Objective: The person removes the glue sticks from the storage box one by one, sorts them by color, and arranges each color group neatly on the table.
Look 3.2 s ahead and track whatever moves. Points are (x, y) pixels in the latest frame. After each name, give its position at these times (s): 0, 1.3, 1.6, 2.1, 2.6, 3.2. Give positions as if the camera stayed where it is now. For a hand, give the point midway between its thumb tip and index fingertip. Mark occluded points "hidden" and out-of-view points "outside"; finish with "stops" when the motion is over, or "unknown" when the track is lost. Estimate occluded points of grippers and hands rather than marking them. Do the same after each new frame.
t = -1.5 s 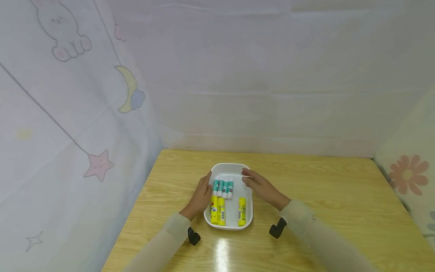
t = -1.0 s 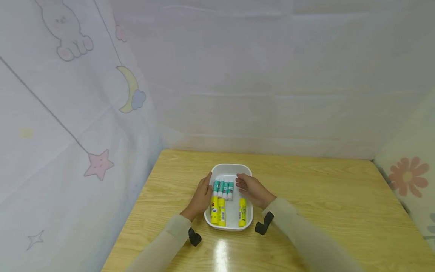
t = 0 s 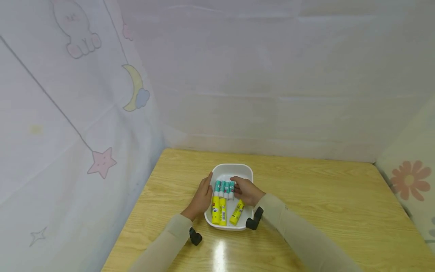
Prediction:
green and white glue stick: (232, 190) (231, 189) (231, 189) (231, 188) (228, 179) (258, 162)
right hand: (226, 179) (227, 184) (227, 184) (227, 184) (225, 176) (255, 160)

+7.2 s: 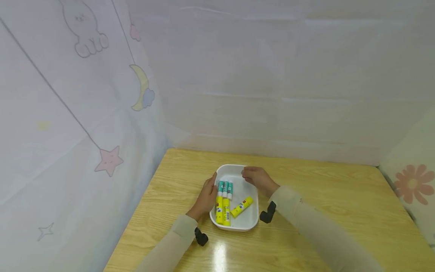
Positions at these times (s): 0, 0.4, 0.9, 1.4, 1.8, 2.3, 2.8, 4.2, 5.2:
green and white glue stick: (230, 190) (230, 190) (230, 190) (230, 190) (230, 190) (230, 190) (229, 190) (230, 190) (239, 174)
right hand: (237, 171) (232, 178) (229, 183) (227, 185) (226, 186) (227, 186) (225, 186) (225, 186) (234, 172)

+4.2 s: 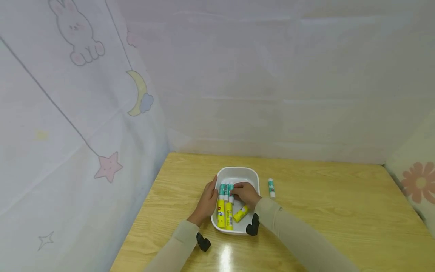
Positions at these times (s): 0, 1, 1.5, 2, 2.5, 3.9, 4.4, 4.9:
green and white glue stick: (231, 193) (240, 177) (255, 170) (270, 179) (278, 183) (277, 188) stops
right hand: (226, 189) (235, 174) (251, 168) (266, 176) (275, 179) (272, 184) stops

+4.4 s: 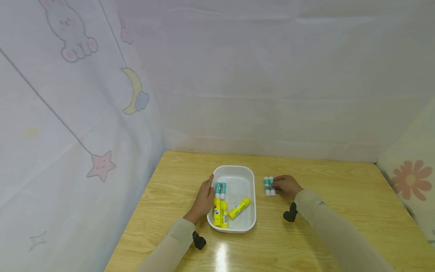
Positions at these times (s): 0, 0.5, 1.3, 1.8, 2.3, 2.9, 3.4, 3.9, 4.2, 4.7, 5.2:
right hand: (267, 183) (267, 183) (272, 174) (245, 168) (227, 181) (224, 183) (223, 186) (223, 186) (221, 187) stops

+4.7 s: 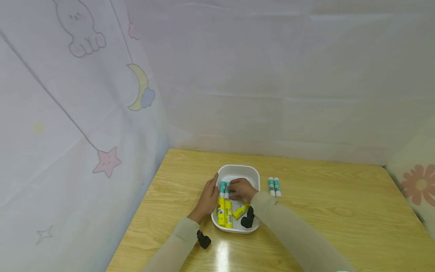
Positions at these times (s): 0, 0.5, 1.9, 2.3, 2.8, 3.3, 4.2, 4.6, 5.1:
green and white glue stick: (227, 190) (227, 190) (228, 188) (228, 187) (230, 177) (244, 164) (284, 179) (286, 186) (284, 187)
right hand: (224, 185) (222, 185) (224, 184) (224, 182) (227, 175) (242, 162) (281, 177) (283, 181) (280, 184)

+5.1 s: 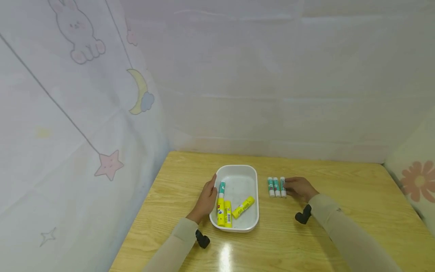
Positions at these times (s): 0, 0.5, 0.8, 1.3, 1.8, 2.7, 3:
right hand: (279, 183) (278, 184) (278, 184) (278, 182) (281, 178) (232, 171) (223, 179)

